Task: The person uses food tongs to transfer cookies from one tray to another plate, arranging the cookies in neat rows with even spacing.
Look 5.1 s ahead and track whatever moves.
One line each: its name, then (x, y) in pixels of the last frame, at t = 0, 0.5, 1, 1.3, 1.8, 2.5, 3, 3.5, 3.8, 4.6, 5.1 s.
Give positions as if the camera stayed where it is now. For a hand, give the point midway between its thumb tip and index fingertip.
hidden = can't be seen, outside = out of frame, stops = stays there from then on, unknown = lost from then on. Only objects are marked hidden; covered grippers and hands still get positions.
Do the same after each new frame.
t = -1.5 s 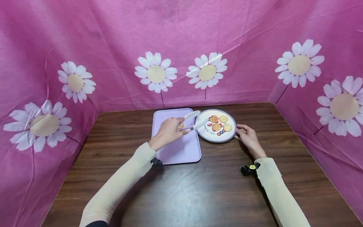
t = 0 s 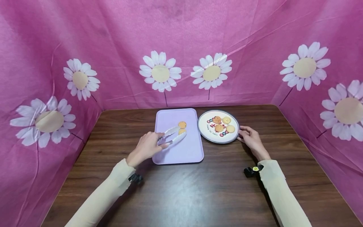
white food tongs: (171, 137) (171, 137) (170, 135) (170, 136) (172, 133) (192, 124) (199, 123) (199, 122) (199, 121) (190, 119) (177, 124)
pale yellow round cookie: (182, 132) (182, 131) (181, 129) (180, 130) (181, 127) (202, 119) (207, 119) stops
left hand: (169, 143) (169, 142) (169, 139) (169, 141) (170, 138) (191, 128) (196, 129) (197, 127) (197, 127) (188, 125) (176, 129)

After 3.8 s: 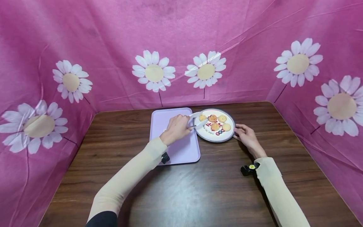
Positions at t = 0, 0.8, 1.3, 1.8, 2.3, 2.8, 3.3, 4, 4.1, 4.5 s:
white food tongs: (195, 120) (185, 119) (172, 124) (168, 128) (169, 129) (170, 128) (184, 127) (195, 128) stops
golden orange round cookie: (178, 125) (178, 125) (178, 125) (178, 125) (177, 124) (179, 122) (193, 122) (204, 124) stops
left hand: (193, 127) (184, 125) (171, 129) (167, 133) (168, 135) (169, 133) (182, 133) (193, 135) stops

